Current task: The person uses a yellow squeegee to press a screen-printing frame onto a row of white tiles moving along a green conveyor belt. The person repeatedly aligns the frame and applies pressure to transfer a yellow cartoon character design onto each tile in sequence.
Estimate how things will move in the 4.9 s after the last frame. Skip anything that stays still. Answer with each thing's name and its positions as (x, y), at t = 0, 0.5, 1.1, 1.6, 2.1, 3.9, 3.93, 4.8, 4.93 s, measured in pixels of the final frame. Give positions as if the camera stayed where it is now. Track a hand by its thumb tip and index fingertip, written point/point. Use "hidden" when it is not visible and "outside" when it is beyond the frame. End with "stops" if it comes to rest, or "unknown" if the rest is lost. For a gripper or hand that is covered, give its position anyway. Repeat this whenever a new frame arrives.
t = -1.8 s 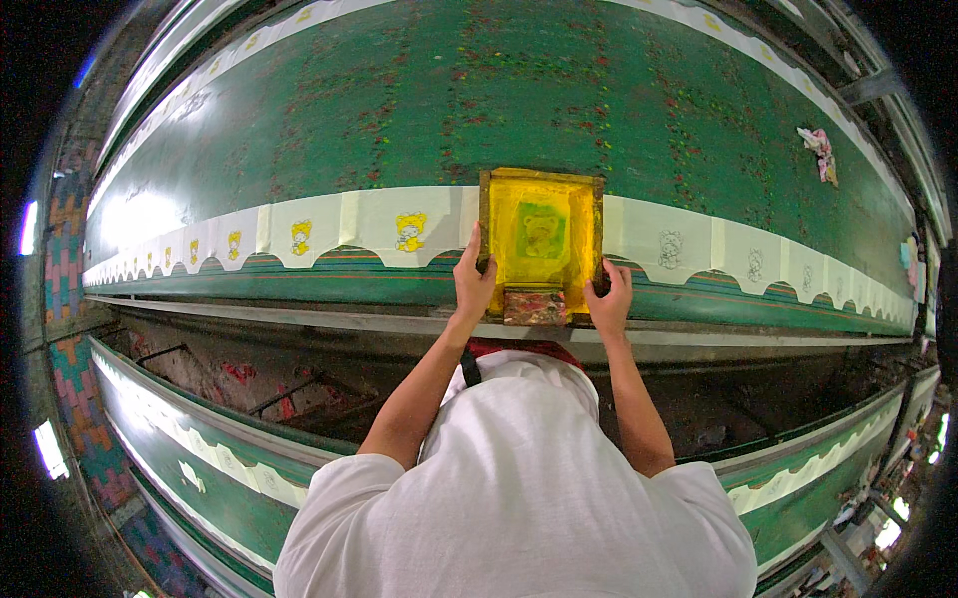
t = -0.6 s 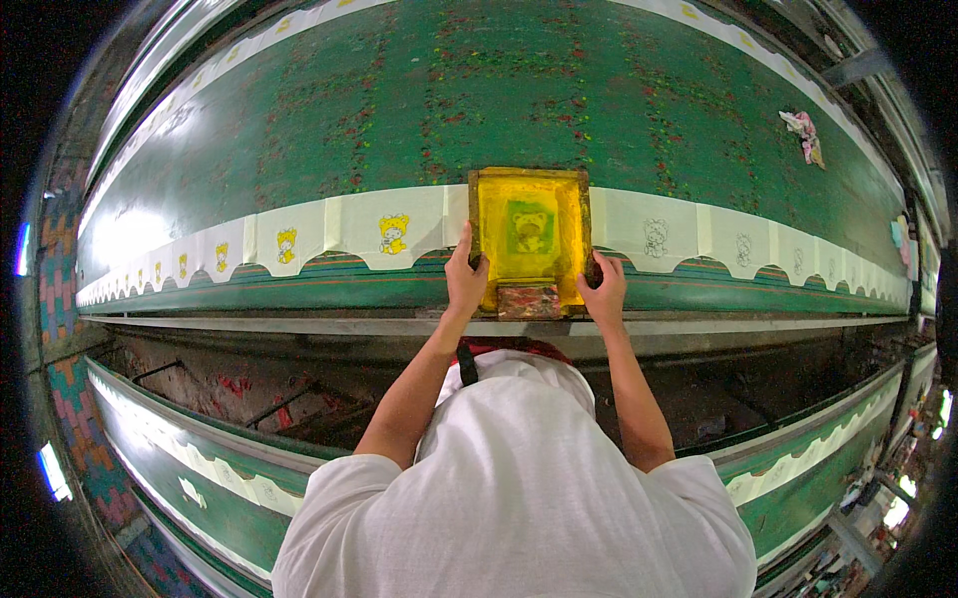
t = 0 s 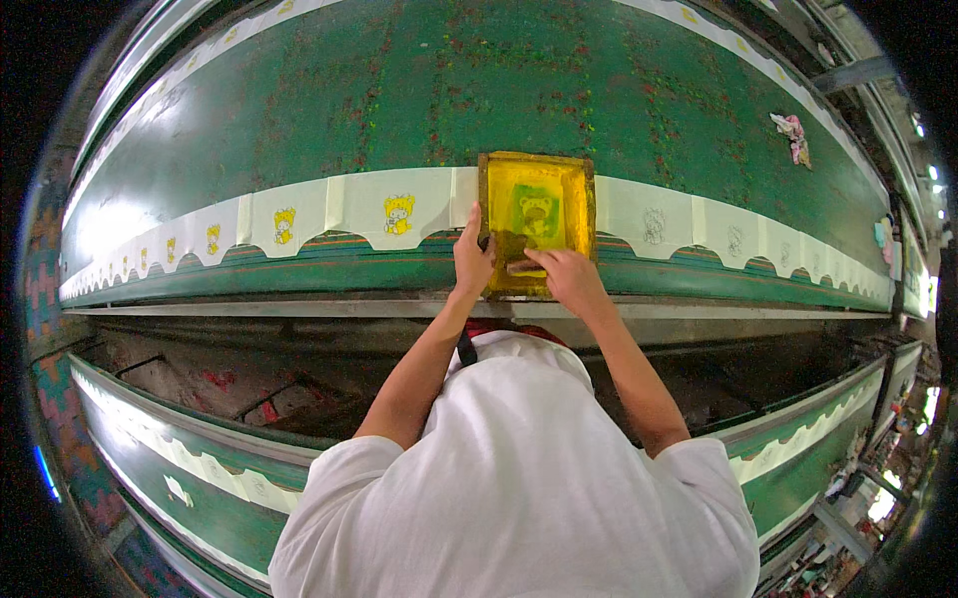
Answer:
yellow wooden screen-printing frame: (537, 226) (540, 224) (541, 224) (541, 223) (542, 223) (641, 233) stops
small ink-stained squeegee: (533, 266) (541, 269) (547, 191) (552, 177) (551, 254) (635, 288) stops
left hand: (494, 237)/(475, 201) (501, 235)/(481, 200) (500, 241)/(480, 203) (499, 239)/(480, 202) (502, 237)/(481, 200) (601, 242)/(592, 206) stops
right hand: (544, 278)/(534, 254) (540, 276)/(539, 262) (546, 197)/(549, 184) (552, 181)/(554, 169) (546, 261)/(549, 249) (676, 261)/(687, 253) stops

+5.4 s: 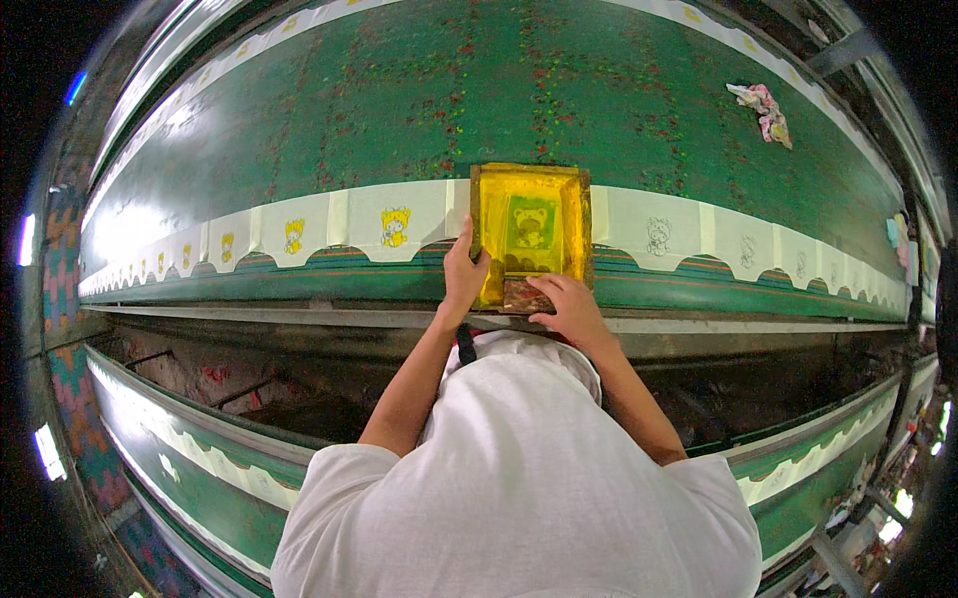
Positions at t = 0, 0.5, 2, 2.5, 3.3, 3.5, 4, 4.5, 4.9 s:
yellow wooden screen-printing frame: (530, 238) (538, 236) (535, 235) (538, 234) (540, 235) (539, 234) (632, 239) (639, 244) (643, 243)
small ink-stained squeegee: (530, 295) (546, 278) (554, 207) (546, 283) (552, 284) (547, 287) (625, 293) stops
left hand: (485, 250)/(467, 214) (496, 250)/(475, 212) (499, 250)/(476, 212) (501, 250)/(480, 212) (498, 247)/(476, 210) (498, 247)/(475, 210) (588, 248)/(573, 208) (591, 251)/(583, 215) (598, 251)/(588, 214)
right hand: (532, 317)/(534, 277) (542, 291)/(539, 274) (545, 216)/(546, 203) (534, 302)/(538, 277) (592, 259)/(608, 247) (594, 259)/(610, 249) (674, 265)/(688, 258) (677, 272)/(690, 265) (679, 270)/(692, 263)

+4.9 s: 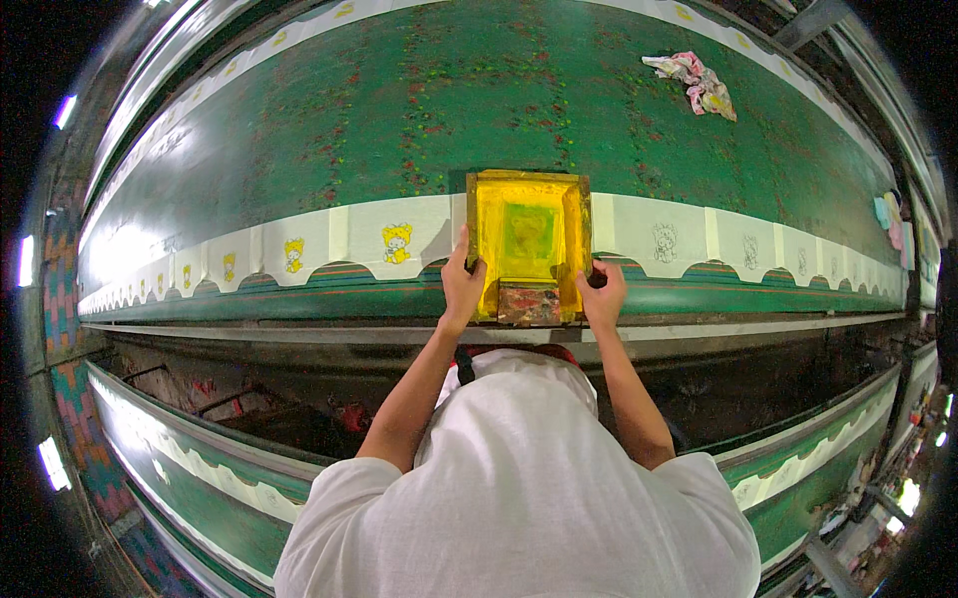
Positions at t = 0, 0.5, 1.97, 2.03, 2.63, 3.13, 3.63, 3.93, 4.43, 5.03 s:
small ink-stained squeegee: (528, 305) (533, 307) (539, 286) (540, 284) (542, 290) (537, 216) (538, 198) (544, 218) (549, 291) (547, 307)
left hand: (480, 260)/(462, 224) (486, 264)/(467, 229) (498, 254)/(478, 226) stops
right hand: (579, 271)/(595, 262) (584, 275)/(599, 265) (546, 295)/(536, 277) (547, 291)/(539, 276) (547, 301)/(543, 284) (547, 224)/(544, 211) (545, 204)/(546, 192) (550, 229)/(550, 215) (545, 300)/(548, 282) (596, 274)/(614, 258)

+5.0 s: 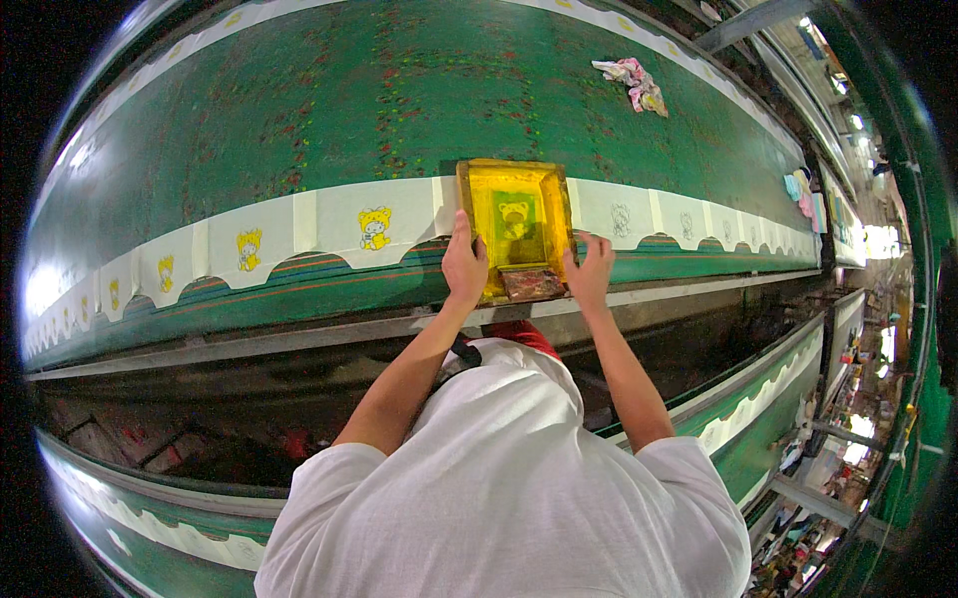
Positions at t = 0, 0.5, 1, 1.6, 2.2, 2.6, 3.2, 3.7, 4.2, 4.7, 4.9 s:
yellow wooden screen-printing frame: (516, 230) (515, 228) (595, 213) (610, 229) (608, 230) (605, 231) (608, 230) (618, 228) stops
small ink-stained squeegee: (531, 283) (529, 289) (610, 266) (624, 278) (622, 277) (621, 277) (621, 277) (618, 265) (622, 261) (617, 207) (619, 206)
left hand: (479, 239)/(459, 209) (472, 240)/(456, 211) (560, 219)/(551, 190) (577, 237)/(567, 210) (576, 239)/(565, 212) (574, 236)/(565, 210) (578, 237)/(566, 211) (586, 236)/(576, 209) stops
right hand: (568, 250)/(583, 235) (562, 257)/(574, 245) (629, 244)/(637, 231) (642, 257)/(648, 243) (638, 257)/(646, 243) (637, 257)/(644, 244) (641, 264)/(652, 239) (627, 272)/(621, 257) (625, 270)/(622, 257) (620, 216)/(619, 204) (622, 215)/(624, 204)

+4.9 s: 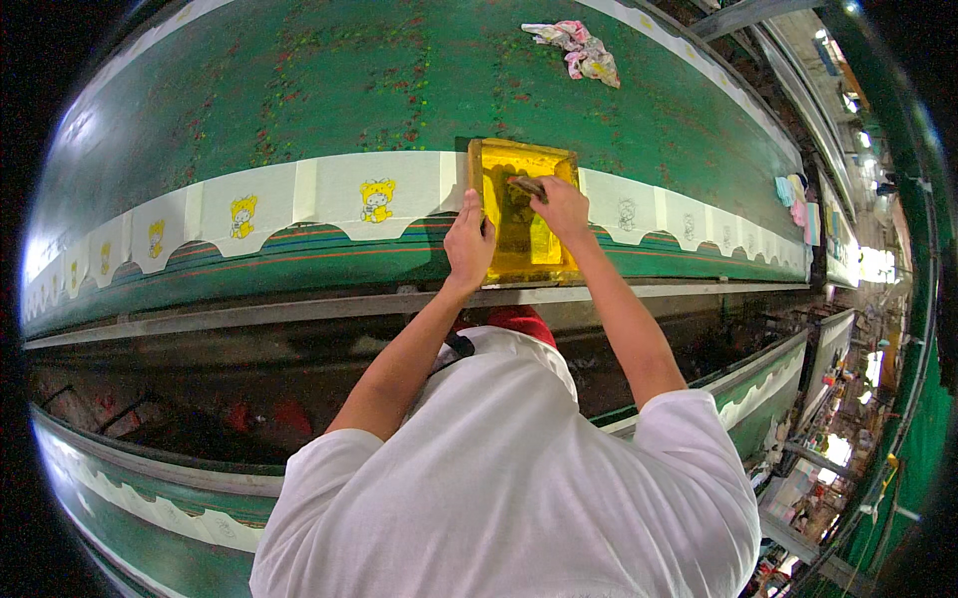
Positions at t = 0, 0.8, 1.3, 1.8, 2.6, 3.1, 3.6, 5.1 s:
yellow wooden screen-printing frame: (525, 211) (525, 210) (525, 209) (523, 209) (526, 208) (526, 210) (525, 212) (610, 217)
small ink-stained squeegee: (533, 187) (541, 249) (530, 189) (540, 202) (523, 170) (527, 236) (527, 268) (602, 268)
left hand: (486, 221)/(472, 191) (484, 220)/(468, 190) (480, 216)/(466, 186) (480, 217)/(465, 187) (484, 218)/(470, 188) (487, 222)/(470, 191) (488, 218)/(472, 187) (575, 222)/(567, 192)
right hand: (534, 197)/(539, 184) (542, 263)/(538, 244) (537, 200)/(526, 188) (550, 208)/(535, 205) (527, 179)/(529, 166) (523, 247)/(521, 228) (516, 285)/(522, 257) (637, 246)/(644, 234)

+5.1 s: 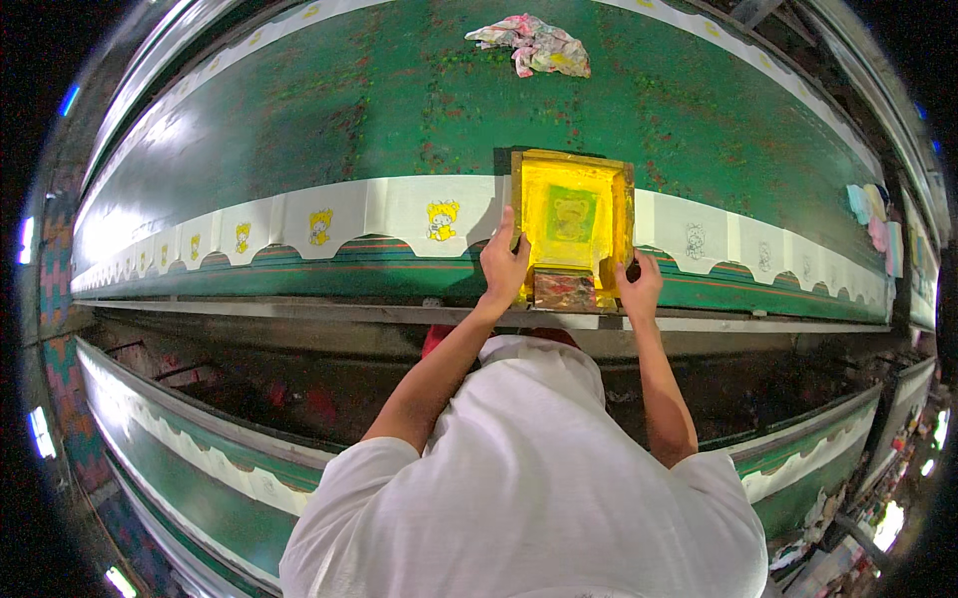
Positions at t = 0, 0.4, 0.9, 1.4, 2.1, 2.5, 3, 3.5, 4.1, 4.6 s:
small ink-stained squeegee: (564, 290) (565, 294) (566, 292) (567, 293) (568, 294) (568, 290) (580, 260) (592, 273) (594, 196) (594, 185)
left hand: (523, 237)/(505, 205) (528, 241)/(512, 209) (530, 238)/(515, 208) (532, 239)/(517, 209) (531, 240)/(517, 210) (535, 238)/(518, 210) (543, 238)/(525, 210) stops
right hand: (617, 266)/(629, 250) (620, 268)/(636, 251) (621, 266)/(635, 251) (617, 268)/(632, 252) (621, 268)/(633, 254) (589, 304)/(602, 261) (588, 272)/(584, 255) (589, 289)/(583, 264) (591, 208)/(592, 186) (594, 194)/(593, 177)

